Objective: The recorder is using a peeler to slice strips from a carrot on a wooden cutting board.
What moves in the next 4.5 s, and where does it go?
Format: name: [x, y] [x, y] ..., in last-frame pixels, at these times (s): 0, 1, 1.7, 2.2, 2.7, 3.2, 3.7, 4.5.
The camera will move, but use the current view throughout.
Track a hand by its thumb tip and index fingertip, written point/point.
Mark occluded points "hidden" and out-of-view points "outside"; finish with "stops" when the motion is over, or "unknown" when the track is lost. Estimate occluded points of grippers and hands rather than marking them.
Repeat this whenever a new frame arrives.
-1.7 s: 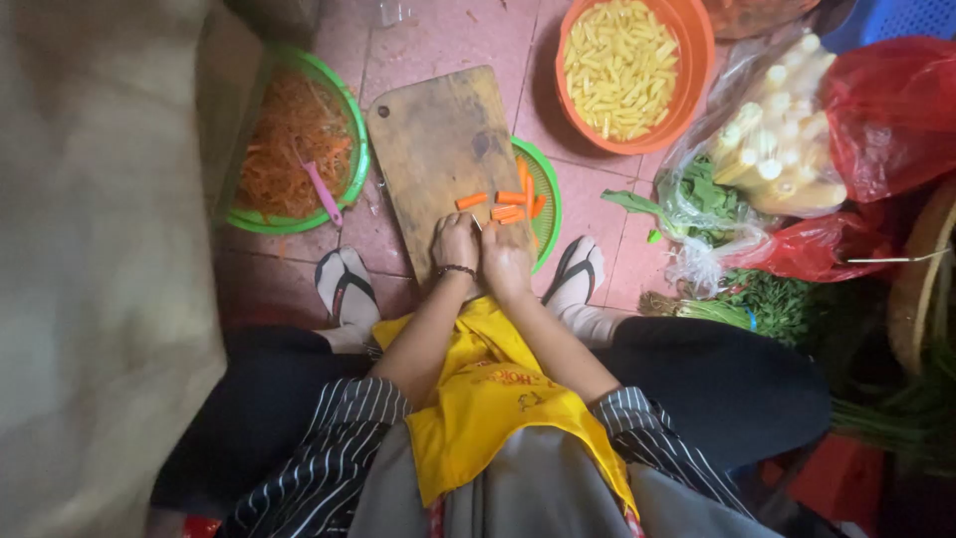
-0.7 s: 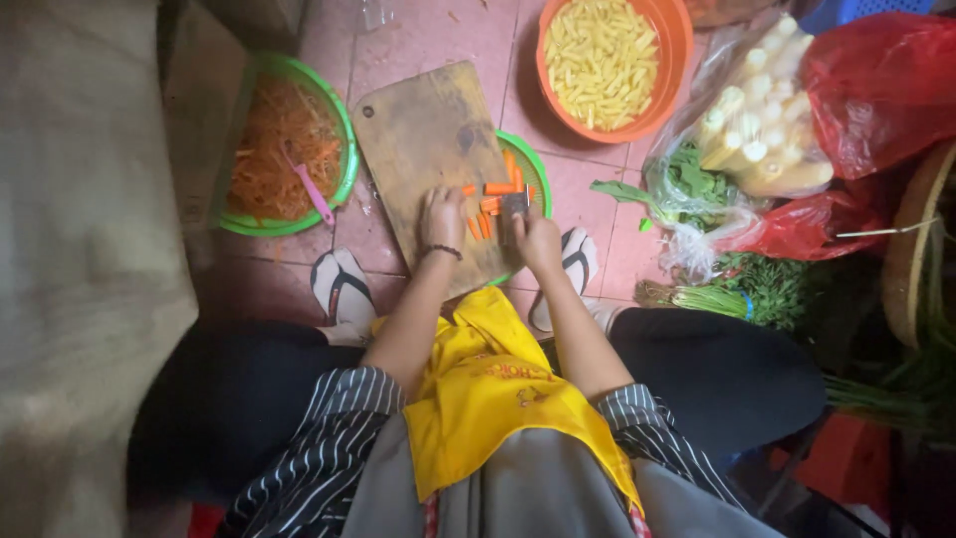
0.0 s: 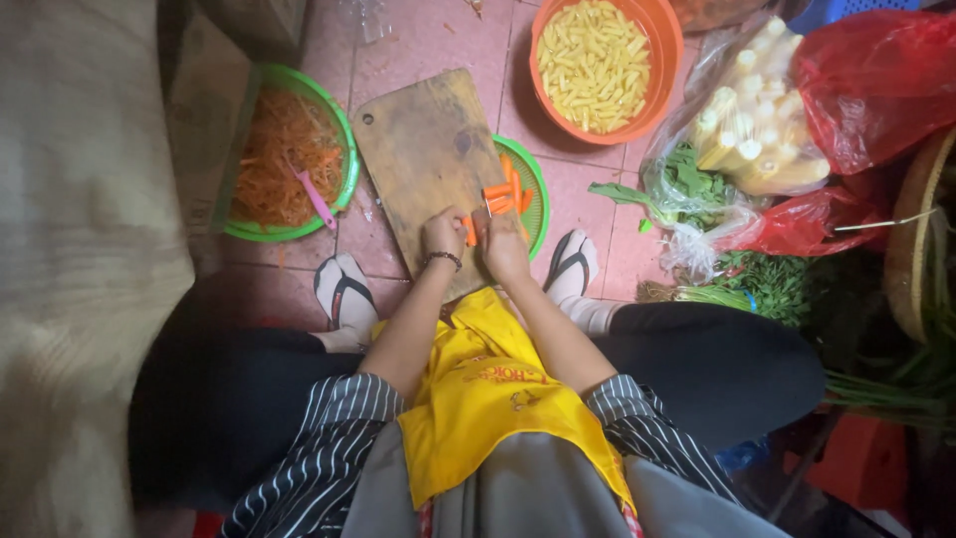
small wide-bladed knife: [484, 211] [472, 216] [475, 224] [475, 223] [472, 227] [485, 217] [509, 232] [505, 229]
short carrot piece: [497, 191] [497, 191] [497, 191] [497, 191] [497, 191] [497, 191] [503, 201] [497, 155]
left hand: [461, 228]/[463, 218] [464, 222]/[464, 218] [460, 226]/[461, 227] [462, 224]/[460, 226] [462, 224]/[462, 226] [455, 223]/[457, 225] [490, 203]/[494, 198] [458, 198]/[466, 184]
right hand: [485, 226]/[493, 228] [475, 233]/[481, 230] [476, 233]/[488, 230] [473, 225]/[483, 222] [475, 233]/[484, 237] [488, 223]/[498, 228] [527, 227]/[519, 215] [505, 239]/[518, 234]

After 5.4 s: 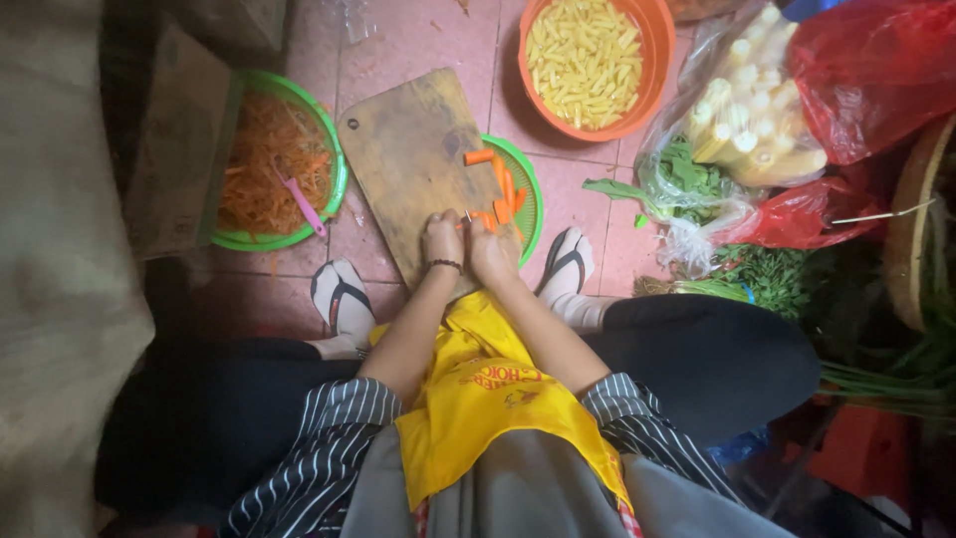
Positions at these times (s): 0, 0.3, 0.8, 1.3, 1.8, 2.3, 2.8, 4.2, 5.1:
small wide-bladed knife: [466, 226] [468, 218] [468, 220] [527, 193] [499, 212] [468, 219] [478, 213] [509, 217] [471, 220]
short carrot piece: [459, 227] [462, 220] [470, 216] [480, 212] [467, 216] hidden hidden hidden hidden
short carrot piece: hidden hidden hidden hidden [461, 192] [443, 210] [467, 216] [488, 206] [488, 206]
short carrot piece: hidden hidden hidden hidden [489, 191] [489, 191] [489, 191] hidden [458, 221]
left hand: [457, 222]/[455, 222] [457, 218]/[456, 216] [458, 214]/[455, 215] [477, 218]/[476, 198] [447, 202]/[439, 192] [430, 195]/[432, 197] [461, 220]/[461, 213] [490, 196]/[490, 192] [449, 217]/[450, 210]
right hand: [473, 230]/[477, 225] [471, 226]/[475, 218] [477, 216]/[481, 216] [527, 195]/[538, 196] [501, 221]/[511, 211] [474, 239]/[479, 231] [477, 221]/[489, 216] [508, 223]/[517, 219] [469, 225]/[480, 223]

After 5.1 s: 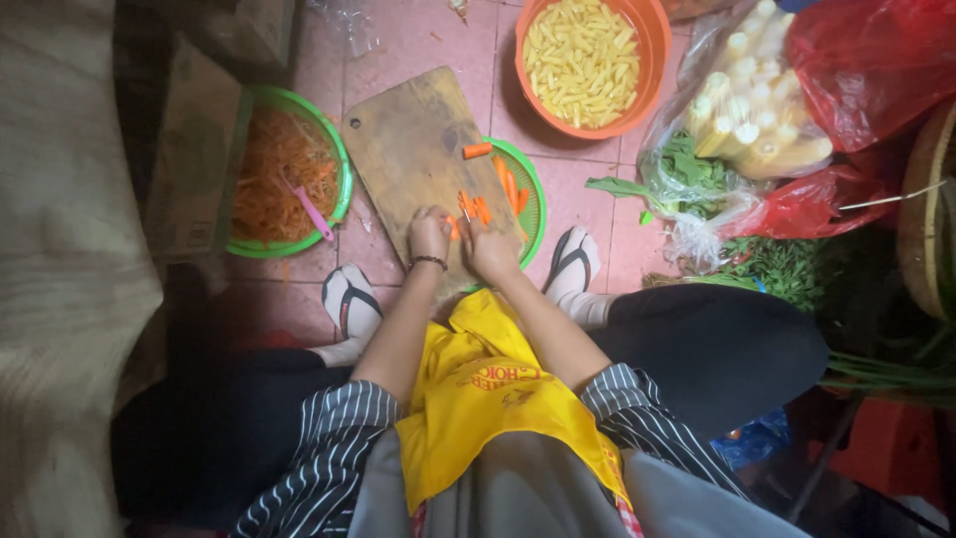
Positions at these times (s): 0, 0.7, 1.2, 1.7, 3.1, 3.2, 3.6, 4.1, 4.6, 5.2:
small wide-bladed knife: [465, 226] [455, 218] [460, 216] [458, 219] [512, 196] [488, 204] [515, 199] [479, 205] [493, 204] [484, 191]
short carrot piece: [476, 149] [476, 149] [476, 149] [476, 149] hidden hidden [472, 218] [468, 217] [475, 218] [472, 206]
left hand: [446, 224]/[446, 217] [447, 224]/[449, 222] [447, 221]/[448, 221] [450, 218]/[448, 219] [492, 159]/[497, 152] [472, 158]/[473, 152] [460, 215]/[465, 206] [468, 218]/[466, 211] [478, 220]/[471, 210] [478, 207]/[470, 201]
right hand: [462, 230]/[474, 228] [459, 231]/[466, 227] [462, 229]/[472, 225] [461, 228]/[468, 224] [513, 211]/[521, 205] [491, 220]/[500, 211] [520, 203]/[529, 203] [482, 216]/[492, 210] [491, 213]/[504, 209] [491, 210]/[498, 205]

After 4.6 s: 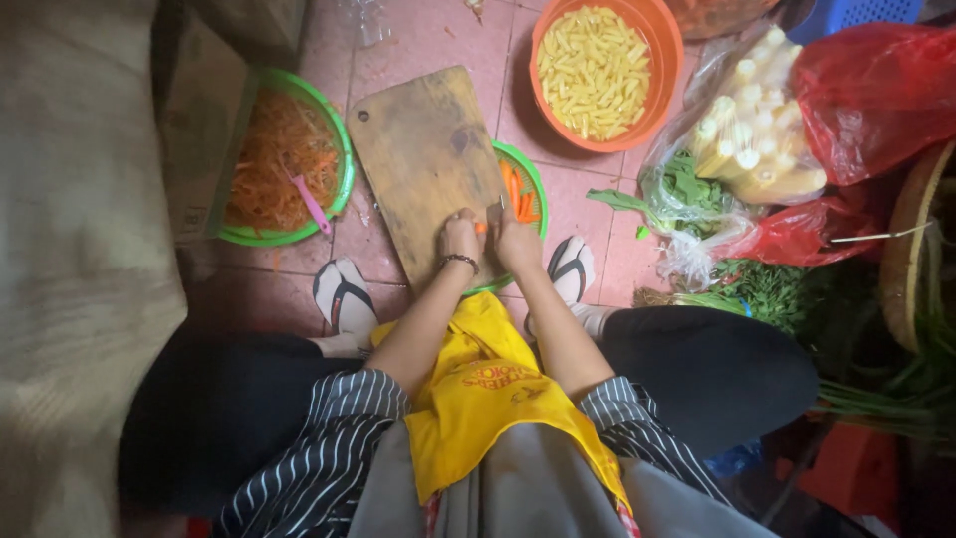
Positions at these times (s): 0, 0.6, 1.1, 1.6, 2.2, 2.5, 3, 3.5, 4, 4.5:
small wide-bladed knife: [496, 214] [490, 201] [482, 207] [478, 209] [479, 210] [477, 210] [481, 205] [485, 209] [478, 215] [491, 217]
right hand: [494, 223]/[506, 219] [496, 221]/[503, 216] [492, 227]/[499, 220] [490, 229]/[493, 222] [485, 223]/[492, 222] [490, 227]/[491, 219] [487, 226]/[491, 219] [485, 229]/[497, 231] [482, 235]/[487, 237] [493, 231]/[506, 223]

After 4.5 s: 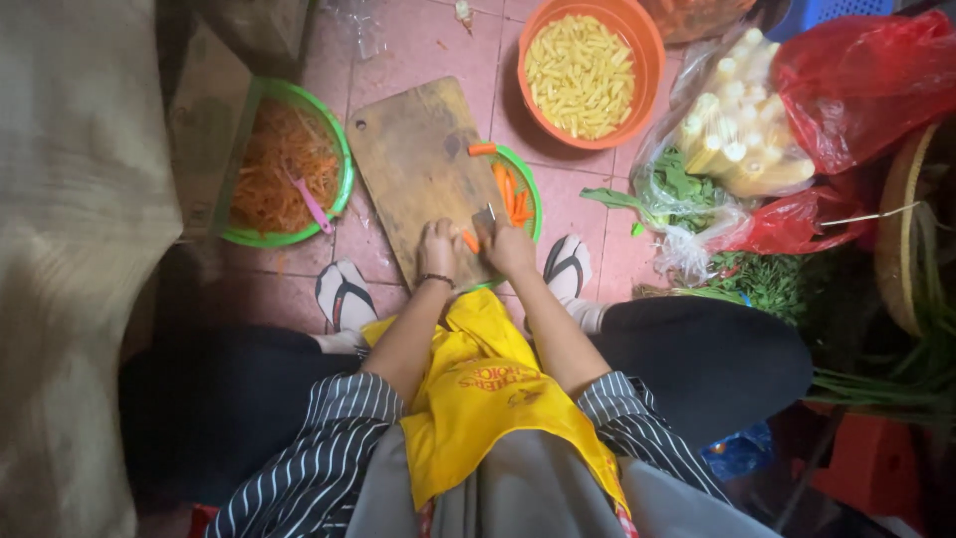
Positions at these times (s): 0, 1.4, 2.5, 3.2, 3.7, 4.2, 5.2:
small wide-bladed knife: [484, 220] [479, 218] [487, 225] [500, 209] [484, 200] [476, 206] [481, 207]
short carrot piece: [481, 148] [481, 148] [481, 148] [479, 171] [474, 215] stops
left hand: [459, 232]/[451, 223] [467, 233]/[462, 230] [468, 217]/[462, 208] [483, 186]/[473, 168] [462, 218]/[465, 209] stops
right hand: [486, 233]/[499, 225] [480, 227]/[486, 216] [490, 233]/[498, 220] [501, 218]/[507, 209] [487, 211]/[494, 203] [477, 218]/[485, 215] [481, 217]/[492, 215]

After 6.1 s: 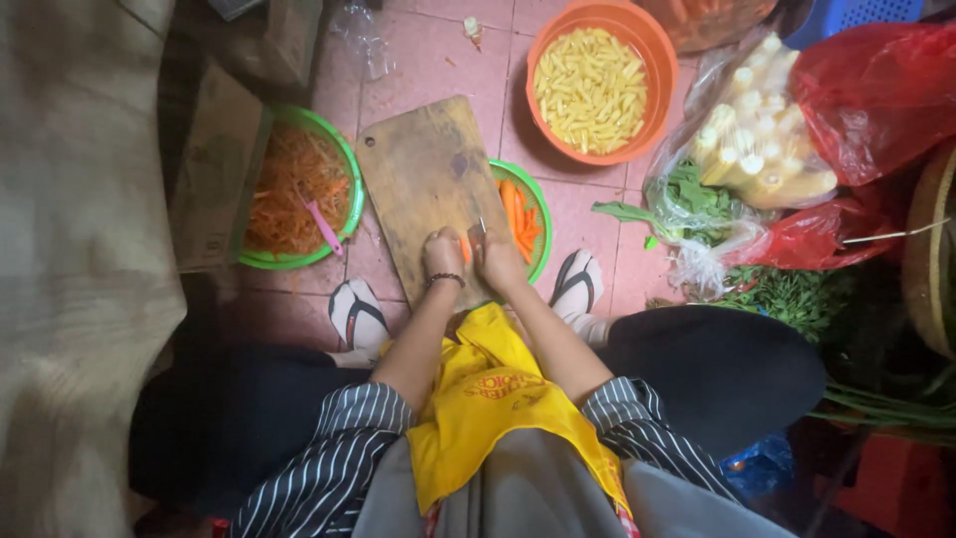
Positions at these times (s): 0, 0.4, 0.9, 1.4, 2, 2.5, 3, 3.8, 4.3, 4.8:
wooden cutting board: [435, 203] [435, 203] [435, 203] [436, 211] [429, 228] [430, 230] [435, 233] [433, 239] [441, 247] [443, 248]
small wide-bladed knife: [478, 235] [471, 234] [466, 236] [450, 254] [559, 212] [501, 234] [508, 227] [510, 242] stops
short carrot piece: [465, 250] [462, 244] [491, 237] [483, 248] hidden hidden hidden hidden hidden hidden
left hand: [453, 239]/[455, 238] [458, 241]/[457, 239] [456, 234]/[455, 236] [428, 252]/[359, 224] [413, 269]/[351, 237] [417, 271]/[362, 244] [419, 272]/[369, 250] [420, 274]/[372, 252] [413, 268]/[392, 259] [415, 270]/[399, 261]
right hand: [477, 245]/[488, 237] [476, 247]/[485, 239] [472, 246]/[477, 242] [452, 269]/[459, 262] [551, 220]/[563, 222] [502, 245]/[512, 233] [512, 228]/[522, 212] [510, 238]/[516, 246] [517, 242]/[530, 248] [514, 243]/[529, 254]

